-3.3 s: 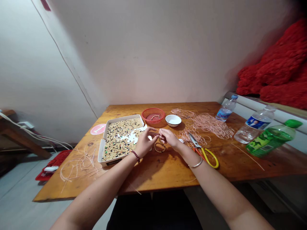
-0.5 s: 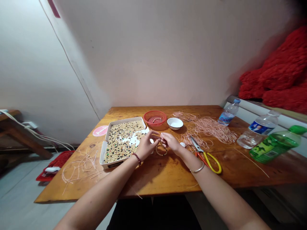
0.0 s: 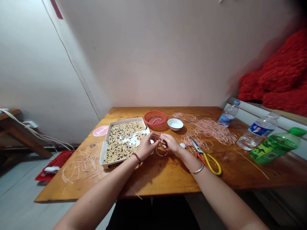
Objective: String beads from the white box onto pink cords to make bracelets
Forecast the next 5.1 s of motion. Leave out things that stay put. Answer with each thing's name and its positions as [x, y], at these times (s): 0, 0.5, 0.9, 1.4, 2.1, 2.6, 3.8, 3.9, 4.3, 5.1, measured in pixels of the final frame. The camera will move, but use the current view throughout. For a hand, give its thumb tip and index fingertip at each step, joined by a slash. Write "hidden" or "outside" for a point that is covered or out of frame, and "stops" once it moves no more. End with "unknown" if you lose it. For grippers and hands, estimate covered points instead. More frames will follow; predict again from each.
right hand: [160, 134]/[163, 140] [160, 134]/[162, 140] [160, 134]/[162, 141] [160, 134]/[162, 141] [158, 135]/[160, 141] [159, 134]/[160, 138] [156, 139]/[155, 138] [156, 138]/[155, 137] [158, 136]/[157, 137] [159, 138]/[159, 140]

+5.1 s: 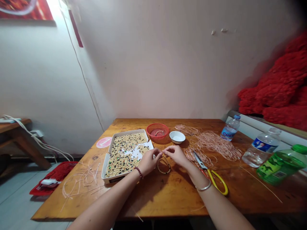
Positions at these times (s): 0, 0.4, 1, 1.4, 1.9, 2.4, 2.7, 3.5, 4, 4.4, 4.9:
left hand: [163, 154]/[162, 156] [162, 153]/[161, 156] [162, 152]/[163, 154] [162, 152]/[162, 150] [162, 153]/[162, 153] [162, 153]/[162, 152] [164, 154]/[163, 152] [165, 151]/[163, 152] [164, 151]/[163, 151] [166, 152]/[166, 148] [166, 152]/[168, 152]

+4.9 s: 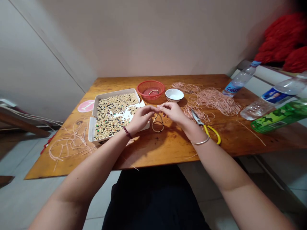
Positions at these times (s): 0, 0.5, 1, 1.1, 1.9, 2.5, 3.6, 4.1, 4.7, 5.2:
beaded bracelet on pink cord: [158, 124] [158, 123] [157, 122] [157, 121] [157, 118] [158, 118] [156, 123] [154, 91] [150, 91] [150, 91]
left hand: [156, 112]/[159, 112] [159, 110]/[157, 110] [154, 106]/[152, 107] [154, 106]/[151, 107] [152, 103]/[150, 106] [153, 107]/[152, 108] [154, 111]/[152, 113] [145, 103]/[136, 88] [137, 103]/[138, 99] [153, 114]/[154, 114]
right hand: [156, 106]/[157, 110] [156, 106]/[158, 110] [160, 100]/[162, 107] [160, 101]/[162, 107] [167, 97]/[169, 104] [170, 94]/[163, 99] [157, 104]/[165, 114] [148, 69]/[153, 79] [159, 106]/[157, 105] [164, 122]/[164, 122]

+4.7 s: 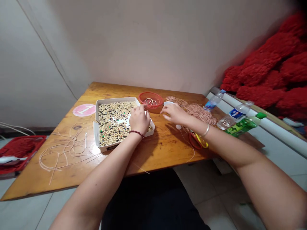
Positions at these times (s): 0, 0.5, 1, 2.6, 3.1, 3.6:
loose pink cord: [191, 146] [191, 146] hidden [206, 127] [156, 130] [177, 148]
left hand: [147, 111]/[147, 107] [159, 121]/[160, 122] [163, 129]/[160, 130] [171, 120]/[169, 122] [73, 125]/[62, 124] [128, 159]/[126, 155]
right hand: [163, 115]/[161, 114] [167, 129]/[166, 129] [166, 128]/[165, 127] [187, 137]/[187, 138] [187, 138]/[187, 137] [187, 141]/[187, 142]

